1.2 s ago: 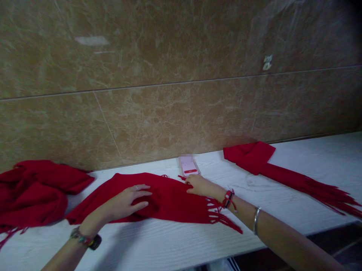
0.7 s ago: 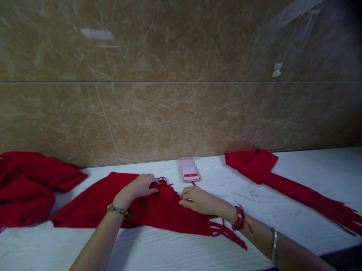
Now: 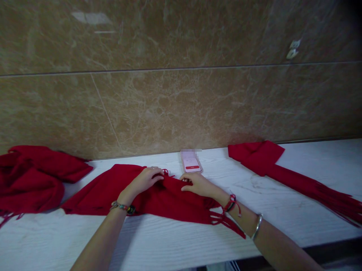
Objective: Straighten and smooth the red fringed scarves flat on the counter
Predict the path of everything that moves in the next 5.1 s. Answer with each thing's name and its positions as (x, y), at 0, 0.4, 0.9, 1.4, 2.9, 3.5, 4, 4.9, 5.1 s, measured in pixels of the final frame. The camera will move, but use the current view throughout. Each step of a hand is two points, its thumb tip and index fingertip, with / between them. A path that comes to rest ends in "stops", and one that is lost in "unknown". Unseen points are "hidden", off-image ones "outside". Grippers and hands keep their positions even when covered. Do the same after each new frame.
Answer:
red fringed scarf: (154, 199) (157, 197) (157, 201) (158, 200) (158, 193) (161, 189) (153, 190) stops
left hand: (163, 177)/(164, 178) (164, 179)/(166, 176) (167, 178)/(168, 180) (169, 178)/(171, 180) (151, 168)/(149, 172) (167, 165)/(163, 169) (183, 198)/(185, 183) (184, 200)/(184, 185) (186, 202)/(184, 186)
right hand: (182, 189)/(178, 184) (187, 179)/(183, 179) (183, 178)/(181, 181) (178, 179)/(177, 182) (211, 174)/(210, 179) (230, 164)/(226, 163) (215, 187)/(210, 175) (218, 201)/(212, 183) (218, 201)/(213, 184)

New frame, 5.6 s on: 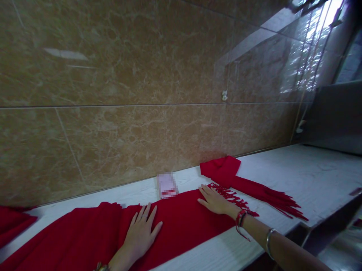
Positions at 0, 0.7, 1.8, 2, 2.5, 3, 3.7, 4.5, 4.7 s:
red fringed scarf: (123, 233) (123, 233) (123, 233) (123, 233) (147, 222) stops
right hand: (199, 200)/(200, 189) (205, 211)/(202, 196) unknown

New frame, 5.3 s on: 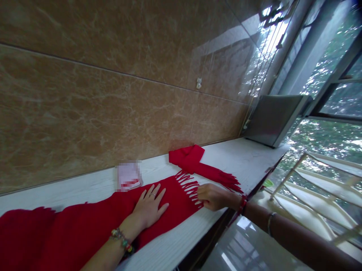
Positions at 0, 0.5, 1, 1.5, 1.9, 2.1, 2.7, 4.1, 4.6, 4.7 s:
right hand: (206, 201)/(204, 207) (188, 202)/(181, 190) (184, 188)/(180, 175) (184, 187)/(181, 180) (176, 194)/(173, 186) (182, 189)/(177, 183) (190, 185)/(186, 187) unknown

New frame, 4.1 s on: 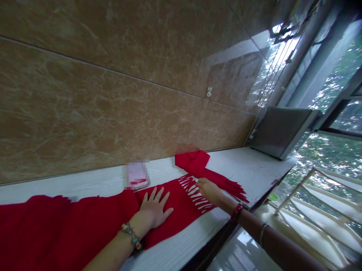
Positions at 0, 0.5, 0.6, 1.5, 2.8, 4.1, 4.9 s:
red fringed scarf: hidden (103, 223) (102, 223) (102, 226) (93, 228) (82, 230) (91, 232)

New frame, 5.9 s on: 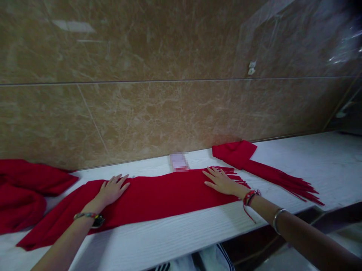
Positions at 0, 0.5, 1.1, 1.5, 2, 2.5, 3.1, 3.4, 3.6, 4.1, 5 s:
red fringed scarf: (140, 200) (141, 200) (141, 201) (139, 199) (132, 204) (130, 206) (133, 207) (135, 206) (134, 205) (133, 203) (135, 202)
left hand: (129, 183)/(129, 175) (135, 182)/(137, 179) (132, 182)/(130, 183) (129, 180)/(129, 180) (107, 189)/(111, 188) (94, 218)/(106, 215) (122, 208)/(132, 204) (180, 199)/(181, 187) (181, 203)/(183, 190) (180, 200)/(182, 189) (169, 188)/(172, 187)
right hand: (205, 183)/(203, 172) (210, 175)/(205, 168) (210, 172)/(205, 168) (213, 169)/(210, 169) (227, 175)/(222, 178) (233, 196)/(229, 198) (228, 197)/(218, 193) (192, 203)/(186, 187) (193, 204)/(187, 190) (198, 194)/(192, 183) (218, 185)/(215, 182)

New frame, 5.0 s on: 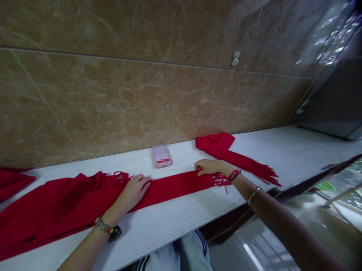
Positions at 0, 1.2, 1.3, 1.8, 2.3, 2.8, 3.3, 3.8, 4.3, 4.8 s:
red fringed scarf: (113, 199) (119, 191) (119, 193) (120, 192) (120, 192) (120, 192) (120, 192) (120, 192) (112, 199) (114, 202)
left hand: (149, 183)/(153, 181) (156, 177)/(163, 172) (162, 182)/(169, 175) (162, 188)/(169, 179) (161, 188)/(169, 180) (163, 188)/(170, 179) (163, 191)/(164, 175) (152, 204)/(154, 182) (128, 202)/(141, 192) (119, 197)/(130, 195)
right hand: (198, 175)/(196, 173) (199, 169)/(192, 162) (198, 173)/(190, 167) (211, 169)/(205, 160) (209, 174)/(204, 166) (191, 176)/(188, 164) (193, 176)/(191, 166) (168, 188)/(165, 176) (159, 196)/(152, 192) (160, 192)/(153, 192)

